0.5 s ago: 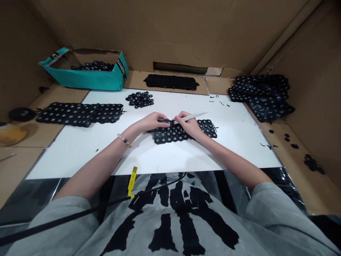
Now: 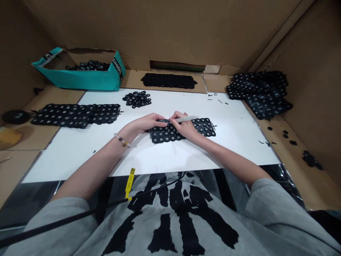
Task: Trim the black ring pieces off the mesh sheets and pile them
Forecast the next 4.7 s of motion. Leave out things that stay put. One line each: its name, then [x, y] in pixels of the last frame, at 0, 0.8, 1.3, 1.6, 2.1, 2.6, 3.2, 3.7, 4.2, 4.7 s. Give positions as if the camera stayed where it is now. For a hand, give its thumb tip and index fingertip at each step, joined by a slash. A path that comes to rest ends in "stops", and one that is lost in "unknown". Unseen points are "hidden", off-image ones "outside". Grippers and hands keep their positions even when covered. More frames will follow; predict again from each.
white craft knife: [184, 119] [183, 120] [184, 119] [184, 117] [196, 112] [188, 120] [188, 119] [189, 121] [187, 123] [189, 117]
left hand: [170, 127]/[167, 128] [168, 128]/[170, 120] [168, 129]/[171, 121] [169, 129]/[171, 121] [169, 125]/[166, 125] [170, 123]/[168, 125] [169, 123]/[168, 125] [168, 129]/[167, 123] [169, 127]/[169, 122] [161, 122]/[160, 122]
right hand: [171, 119]/[174, 123] [170, 122]/[173, 126] [171, 122]/[175, 126] [172, 122]/[176, 126] [178, 114]/[180, 118] [175, 120]/[175, 121] [175, 120]/[174, 120] [175, 122]/[175, 123] [174, 124]/[174, 126] [173, 119]/[173, 121]

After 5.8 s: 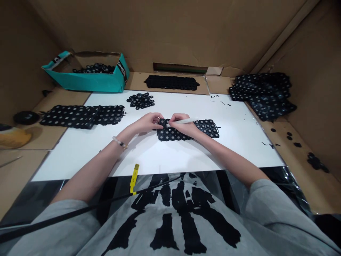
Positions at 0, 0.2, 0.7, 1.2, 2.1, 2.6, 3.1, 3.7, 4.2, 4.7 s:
white craft knife: [183, 122] [182, 122] [182, 124] [182, 123] [184, 123] [184, 123] [179, 126] [186, 119] stops
left hand: [164, 128]/[163, 123] [164, 127]/[163, 121] [164, 126]/[163, 121] [164, 125]/[156, 125] [162, 129]/[155, 128] [163, 127]/[153, 128] [162, 128]/[154, 128] [164, 121]/[161, 120] [168, 122]/[164, 126] [168, 128]/[163, 128]

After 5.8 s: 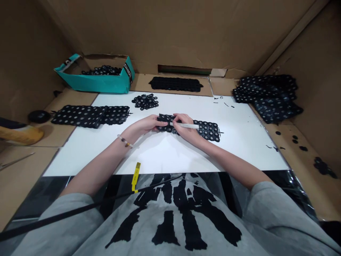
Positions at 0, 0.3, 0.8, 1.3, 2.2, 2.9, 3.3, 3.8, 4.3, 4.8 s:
black ring mesh sheet: [188, 129] [187, 129] [186, 128] [185, 128] [185, 128] [185, 129] [182, 129] [182, 130] [181, 127] [183, 131]
white craft knife: [186, 126] [191, 119] [193, 117] [189, 123] [192, 123] [191, 121] [193, 119] [192, 120] [187, 125] [193, 119]

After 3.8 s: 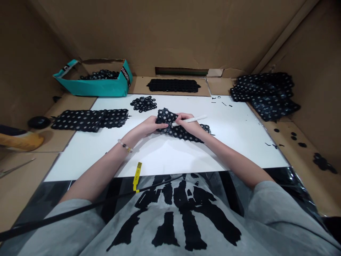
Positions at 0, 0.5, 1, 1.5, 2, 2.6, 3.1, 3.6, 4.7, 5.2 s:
black ring mesh sheet: [181, 130] [180, 128] [181, 131] [179, 129] [178, 129] [176, 130] [174, 128] [173, 126] stops
white craft knife: [191, 120] [185, 125] [191, 119] [191, 120] [188, 122] [192, 120] [185, 126] [192, 117] [199, 114] [195, 117]
left hand: [170, 126]/[167, 125] [170, 127]/[165, 127] [171, 131]/[166, 129] [171, 127]/[166, 126] [169, 129]/[164, 126] [170, 129]/[168, 126] [169, 129]/[162, 126] [159, 115]/[152, 103] [173, 118]/[173, 117] [172, 119]/[169, 122]
right hand: [176, 120]/[177, 124] [174, 123]/[176, 126] [175, 119]/[177, 123] [176, 120]/[178, 124] [174, 122]/[176, 125] [177, 121]/[178, 124] [173, 123]/[175, 126] [178, 117]/[179, 121] [181, 114]/[182, 117] [179, 116]/[180, 120]

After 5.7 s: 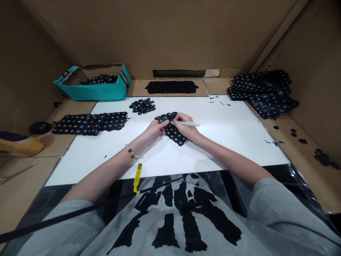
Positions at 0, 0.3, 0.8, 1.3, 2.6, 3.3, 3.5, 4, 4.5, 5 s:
white craft knife: [186, 124] [192, 117] stops

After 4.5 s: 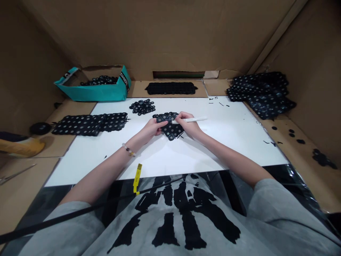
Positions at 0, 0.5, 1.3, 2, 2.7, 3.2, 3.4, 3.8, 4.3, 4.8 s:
black ring mesh sheet: [170, 124] [169, 124] [167, 122] [168, 121] [165, 120] stops
white craft knife: [192, 119] [191, 119] [191, 119] [192, 118] [191, 119] [187, 124] [186, 124] [189, 119] [192, 117] [192, 118]
left hand: [170, 123]/[164, 126] [169, 121]/[164, 123] [170, 121]/[167, 123] [171, 123]/[166, 126] [169, 122]/[164, 126] [170, 123]/[163, 126] [170, 123]/[159, 127] [165, 116]/[163, 118] [169, 120]/[164, 122] [169, 120]/[166, 123]

